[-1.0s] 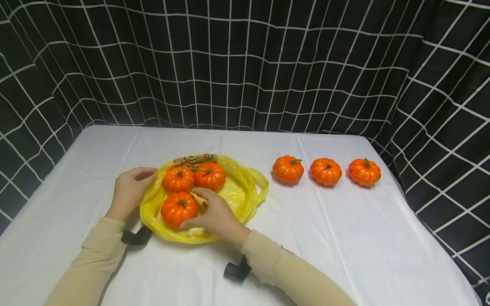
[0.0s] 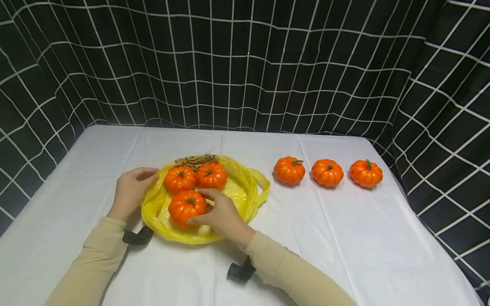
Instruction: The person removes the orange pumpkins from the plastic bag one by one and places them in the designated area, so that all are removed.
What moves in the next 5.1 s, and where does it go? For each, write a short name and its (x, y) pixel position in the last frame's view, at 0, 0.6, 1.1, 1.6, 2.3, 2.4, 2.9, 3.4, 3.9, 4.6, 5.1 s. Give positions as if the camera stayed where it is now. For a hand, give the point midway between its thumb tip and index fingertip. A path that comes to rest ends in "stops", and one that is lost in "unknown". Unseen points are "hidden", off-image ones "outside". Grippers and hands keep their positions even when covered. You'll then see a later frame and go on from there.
small orange pumpkin: (188, 209) (225, 196) (253, 194) (277, 196) (296, 202) (298, 204) (298, 207) stops
right hand: (208, 199) (244, 191) (270, 190) (292, 191) (309, 197) (311, 198) (311, 200) (312, 201) (311, 202) (296, 185) (259, 179)

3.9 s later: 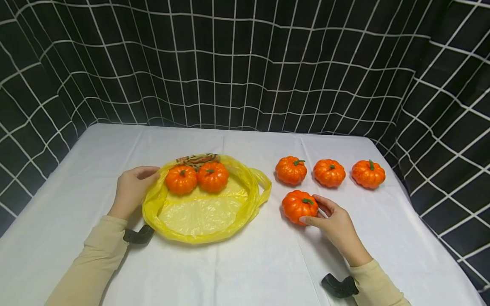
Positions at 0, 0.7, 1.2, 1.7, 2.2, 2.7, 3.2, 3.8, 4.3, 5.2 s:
small orange pumpkin: (213, 177) (213, 177) (213, 177) (213, 177) (213, 177) (213, 177) (212, 176) (214, 179) (224, 179) (277, 180)
right hand: (313, 202) (298, 185) (261, 178) (239, 176) (232, 174) (230, 174) (230, 174) (231, 175) (242, 176) (295, 178)

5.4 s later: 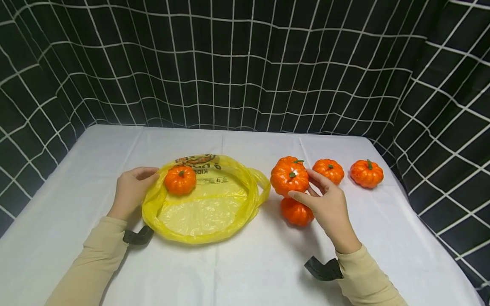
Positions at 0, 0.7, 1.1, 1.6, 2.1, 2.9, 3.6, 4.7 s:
small orange pumpkin: (289, 179) (324, 187) (337, 193) (344, 204) (343, 206) stops
right hand: (305, 177) (337, 184) (348, 188) (355, 199) (354, 201) (353, 203) (349, 190) (238, 177)

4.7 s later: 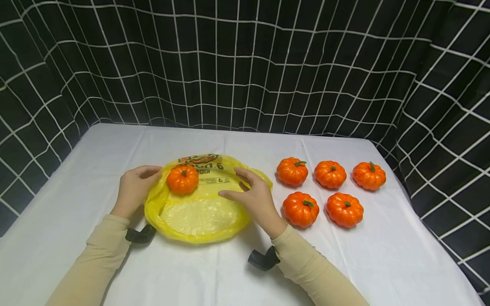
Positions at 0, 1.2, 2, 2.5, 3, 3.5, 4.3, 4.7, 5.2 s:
small orange pumpkin: (183, 179) (183, 179) (183, 179) (189, 180) (211, 176) (254, 175) (325, 179) (359, 185) (383, 193)
right hand: (240, 177) (205, 172) (202, 174) (206, 175) (229, 174) (269, 174) (335, 177) (366, 182) (388, 187)

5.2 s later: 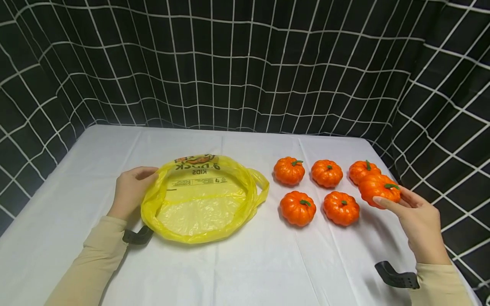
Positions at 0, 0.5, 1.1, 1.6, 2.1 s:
small orange pumpkin: (379, 191) (383, 198) (383, 205) stops
right hand: (384, 185) (388, 193) (389, 199) stops

